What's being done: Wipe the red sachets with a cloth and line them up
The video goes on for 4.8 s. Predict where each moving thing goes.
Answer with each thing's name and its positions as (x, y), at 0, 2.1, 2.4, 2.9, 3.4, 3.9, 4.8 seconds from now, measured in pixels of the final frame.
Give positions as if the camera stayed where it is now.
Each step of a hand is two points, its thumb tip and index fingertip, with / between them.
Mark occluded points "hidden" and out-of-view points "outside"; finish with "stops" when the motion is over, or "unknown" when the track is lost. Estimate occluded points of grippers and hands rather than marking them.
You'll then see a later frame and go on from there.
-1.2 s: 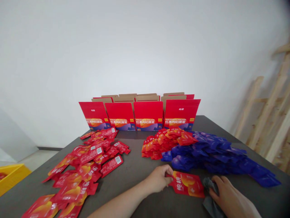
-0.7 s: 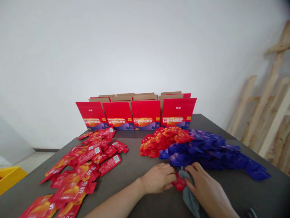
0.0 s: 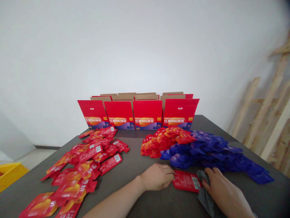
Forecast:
grey-blue cloth: (206, 194) (201, 186) (202, 188) (206, 197) (205, 195) (197, 207) (181, 209)
red sachet: hidden hidden (126, 155) (150, 177) (175, 182) (177, 193) (181, 182)
left hand: (171, 184)/(172, 183) (123, 146)/(117, 142) (136, 162)/(135, 154) (149, 189)/(154, 170) (168, 170)/(170, 172) (163, 176)/(162, 177) (169, 182)/(170, 185)
right hand: (204, 178)/(203, 178) (202, 180)/(200, 177) (201, 180)/(201, 177) (202, 179)/(202, 178) (202, 179)/(201, 177) (193, 189)/(192, 184) (181, 196)/(177, 191)

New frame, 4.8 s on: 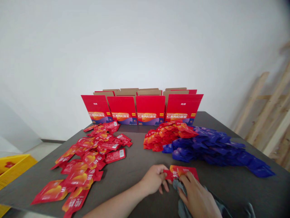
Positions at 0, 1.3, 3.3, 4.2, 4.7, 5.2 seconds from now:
grey-blue cloth: (182, 199) (217, 187) hidden hidden hidden (205, 192)
red sachet: (182, 174) (185, 184) (173, 144) hidden hidden hidden
red sachet: hidden hidden hidden hidden (146, 167) (155, 174)
left hand: (171, 174)/(171, 177) (167, 176)/(173, 179) (166, 129)/(166, 130) (154, 124)/(153, 122) (151, 182)/(146, 155) (159, 186)/(160, 181)
right hand: (182, 186)/(178, 182) (213, 172)/(213, 170) unknown

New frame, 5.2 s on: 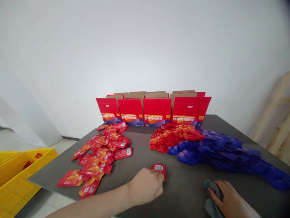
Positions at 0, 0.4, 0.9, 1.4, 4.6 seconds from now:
grey-blue cloth: (211, 197) (200, 200) (214, 204) (196, 204) (206, 190)
red sachet: (159, 173) (183, 180) (189, 187) (187, 182) hidden
left hand: (162, 184)/(163, 180) (174, 168)/(175, 169) (174, 174)/(176, 174) (174, 176)/(178, 176) (154, 160)/(155, 161)
right hand: (211, 189)/(211, 186) (197, 181)/(196, 177) (211, 183)/(211, 184) (196, 189)/(194, 186) (205, 182)/(205, 178)

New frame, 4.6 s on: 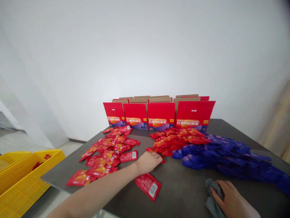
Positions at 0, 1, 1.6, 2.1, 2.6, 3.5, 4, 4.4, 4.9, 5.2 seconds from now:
grey-blue cloth: (213, 197) (214, 216) (206, 213) (239, 217) (230, 211) (218, 200) (214, 191) (215, 193) (220, 206) (220, 206)
red sachet: (155, 154) (193, 192) (204, 192) (210, 198) (192, 174) (189, 148) hidden hidden hidden hidden
red sachet: (148, 185) (148, 185) (148, 185) (148, 185) (148, 185) (148, 185) (148, 185) (148, 185) (152, 184) (168, 173)
left hand: (159, 163)/(159, 164) (180, 185)/(179, 179) (187, 189)/(185, 183) (187, 189)/(186, 190) (184, 194)/(180, 191) (176, 134)/(178, 135) (174, 126)/(176, 128) (174, 131)/(173, 129) (143, 188)/(152, 172) (161, 177)/(161, 175)
right hand: (212, 188)/(212, 183) (214, 197)/(213, 194) (203, 194)/(200, 191) (234, 200)/(234, 200) unknown

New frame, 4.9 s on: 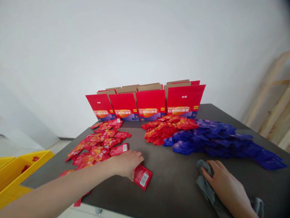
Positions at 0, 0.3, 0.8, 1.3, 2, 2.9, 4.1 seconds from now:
grey-blue cloth: (207, 185) (206, 184) (213, 184) (193, 186) (202, 182) (199, 185) (189, 185)
red sachet: (141, 176) (157, 163) (182, 175) (182, 173) (184, 172) (186, 169) (182, 167)
left hand: (134, 179)/(143, 163) (152, 167)/(152, 164) (170, 183)/(166, 166) (169, 175)/(166, 170) (181, 179)/(175, 168) (177, 170)/(175, 167) (178, 169)/(176, 170)
right hand: (203, 167)/(204, 166) (203, 167)/(205, 166) (206, 169)/(205, 165) (188, 168)/(188, 166) (200, 168)/(200, 167) (198, 169)/(197, 167) (189, 166)/(184, 164)

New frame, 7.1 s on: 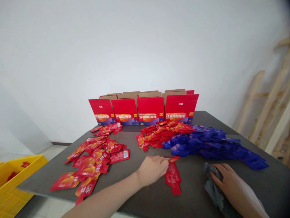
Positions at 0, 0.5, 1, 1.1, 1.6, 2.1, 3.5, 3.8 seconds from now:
grey-blue cloth: (214, 188) (211, 188) (208, 189) (209, 186) (206, 183) (202, 178) (205, 177) (188, 181)
red sachet: (172, 160) (172, 171) (187, 176) (187, 177) (185, 177) (183, 177) (187, 171) (181, 170)
red sachet: (173, 177) (151, 161) stops
left hand: (166, 166)/(164, 167) (164, 178)/(165, 176) (175, 188)/(173, 187) (175, 188)/(174, 187) (175, 187)/(177, 186) unknown

